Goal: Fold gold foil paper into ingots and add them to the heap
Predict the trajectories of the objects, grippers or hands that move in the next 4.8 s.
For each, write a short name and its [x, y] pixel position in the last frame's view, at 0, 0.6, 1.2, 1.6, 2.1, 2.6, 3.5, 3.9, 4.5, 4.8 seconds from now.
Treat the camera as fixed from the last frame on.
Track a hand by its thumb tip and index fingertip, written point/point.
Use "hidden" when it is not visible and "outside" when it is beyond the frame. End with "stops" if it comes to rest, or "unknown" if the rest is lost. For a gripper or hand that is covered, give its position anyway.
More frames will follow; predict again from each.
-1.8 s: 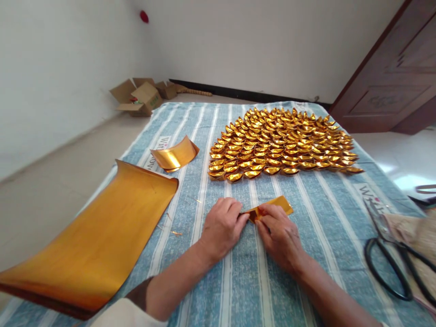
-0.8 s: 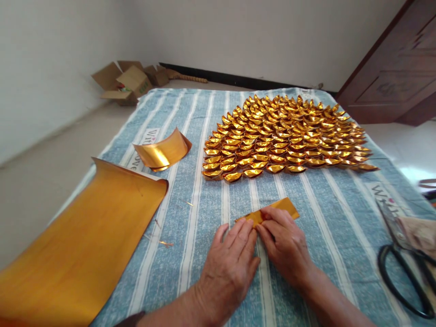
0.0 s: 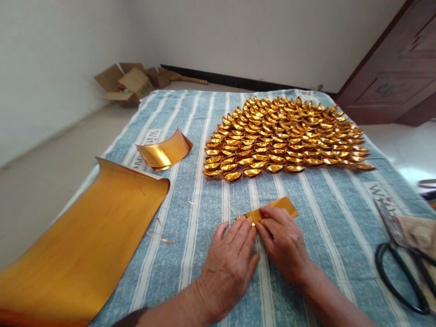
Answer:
small gold foil piece: [266, 212] [266, 212] [265, 213] [266, 214] [267, 215] [268, 215] [269, 216] [270, 216] [279, 225] [277, 226]
left hand: [258, 251]/[259, 230] [258, 251]/[258, 229] [259, 252]/[259, 229] [258, 252]/[259, 228] [257, 252]/[257, 229] [254, 254]/[252, 228] [252, 248]/[255, 226] [260, 240]/[261, 226] [258, 227]/[261, 227] [258, 223]/[261, 223]
right hand: [263, 221]/[258, 232] [263, 221]/[258, 233] [264, 224]/[257, 231] [265, 226]/[256, 227] [264, 242]/[255, 233] [269, 246]/[258, 237] [265, 243]/[253, 232] [267, 247]/[258, 236] [304, 225]/[296, 217] [296, 228]/[294, 229]

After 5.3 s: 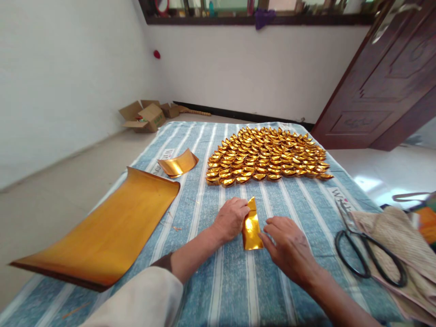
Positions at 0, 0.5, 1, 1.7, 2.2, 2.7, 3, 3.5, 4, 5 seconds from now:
small gold foil piece: [252, 225] [245, 227] [245, 224] [243, 217] [245, 214] [246, 213] [245, 212] [245, 210] [240, 234] [243, 258]
right hand: [261, 231]/[263, 237] [257, 218]/[251, 217] [252, 228]/[251, 223] [248, 225]/[250, 219] [248, 225]/[250, 218] [253, 224]/[249, 219] [255, 225]/[241, 216] [248, 225]/[247, 212] [242, 223]/[240, 231] [251, 221]/[249, 223]

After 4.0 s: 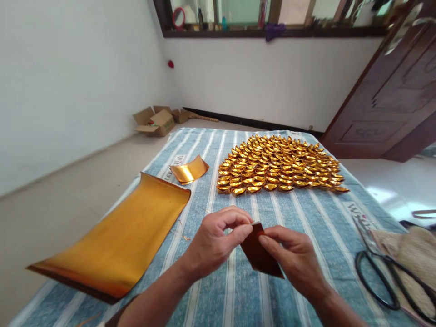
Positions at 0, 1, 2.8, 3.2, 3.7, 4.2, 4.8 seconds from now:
small gold foil piece: [259, 250] [263, 277] [231, 273] [227, 283] stops
black-handled scissors: [379, 259] [379, 259] [371, 263] [305, 289] [310, 305] [307, 300] [307, 299]
left hand: [251, 229]/[253, 234] [274, 243]/[272, 242] [251, 243]/[251, 240] [255, 254]/[254, 253] [256, 262]/[255, 262] [256, 261]/[253, 260] [255, 260]/[254, 258]
right hand: [260, 238]/[257, 245] [270, 236]/[267, 237] [387, 280]/[352, 253] [318, 307]/[287, 280] outside/[285, 279] outside/[280, 273] outside/[279, 273]

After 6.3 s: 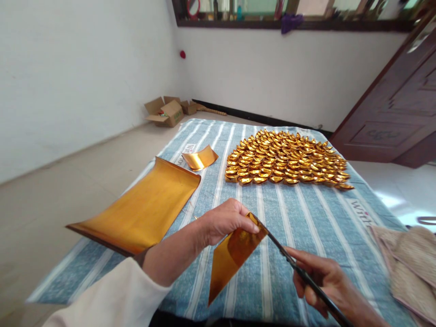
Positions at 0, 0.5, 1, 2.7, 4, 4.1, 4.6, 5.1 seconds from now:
small gold foil piece: [233, 252] [232, 251] [231, 251] [243, 223] [265, 219] stops
black-handled scissors: [300, 270] [296, 268] [293, 266] [403, 260] stops
left hand: [258, 233]/[254, 234] [257, 233]/[254, 233] [256, 234]/[256, 233] [254, 203]/[252, 204] [255, 231]/[257, 234] [254, 230]/[255, 234] [256, 237]/[260, 235] [267, 262]/[266, 236]
right hand: [296, 294]/[276, 249] [288, 290]/[274, 251] [287, 288]/[271, 250] [345, 243]/[348, 235] [264, 229]/[266, 238] [264, 227]/[265, 236] [264, 224]/[265, 234] [265, 224]/[264, 233]

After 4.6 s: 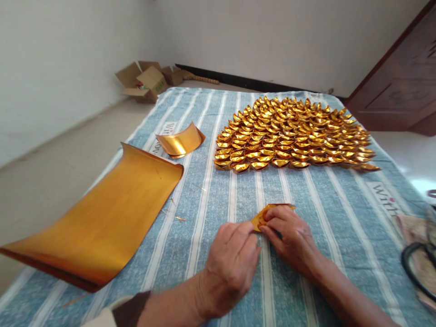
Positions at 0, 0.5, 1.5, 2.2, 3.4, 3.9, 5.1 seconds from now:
small gold foil piece: [262, 219] [261, 217] [260, 217] [261, 217] [269, 209] [269, 206] [265, 211]
left hand: [255, 247]/[259, 243] [268, 273]/[266, 240] [270, 275]/[267, 240] [271, 273]/[266, 240] [266, 260]/[267, 230] [267, 260]/[268, 228] [257, 258]/[261, 230]
right hand: [264, 224]/[265, 235] [265, 224]/[264, 234] [265, 224]/[265, 234] [265, 223]/[265, 234] [266, 217]/[266, 224] [264, 220]/[258, 219] [266, 217]/[258, 218]

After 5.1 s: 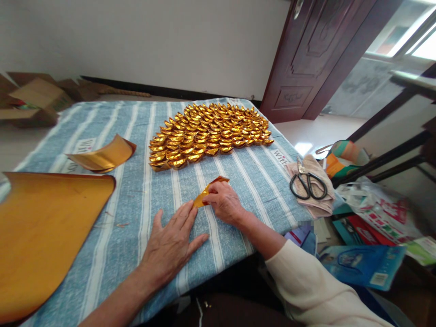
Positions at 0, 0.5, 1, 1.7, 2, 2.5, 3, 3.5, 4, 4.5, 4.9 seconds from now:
small gold foil piece: [205, 194] [204, 195] [203, 196] [208, 192] [209, 194] [209, 196] [208, 197] [208, 199] [202, 205] stops
left hand: [203, 230]/[204, 209] [197, 231]/[197, 212] [199, 226]/[191, 209] [212, 230]/[207, 209] [211, 231]/[207, 210] [205, 226]/[206, 210] [199, 207]/[199, 212] [197, 208]/[200, 198] [193, 207]/[194, 213] [197, 209]/[198, 213] [195, 208]/[194, 215]
right hand: [208, 199]/[203, 203] [209, 199]/[202, 203] [208, 199]/[202, 203] [212, 199]/[204, 204] [218, 198]/[208, 201] [222, 182]/[218, 183] [217, 186]/[218, 191] [220, 189]/[218, 193] [214, 203]/[213, 211] [211, 201]/[208, 205] [207, 198]/[205, 204]

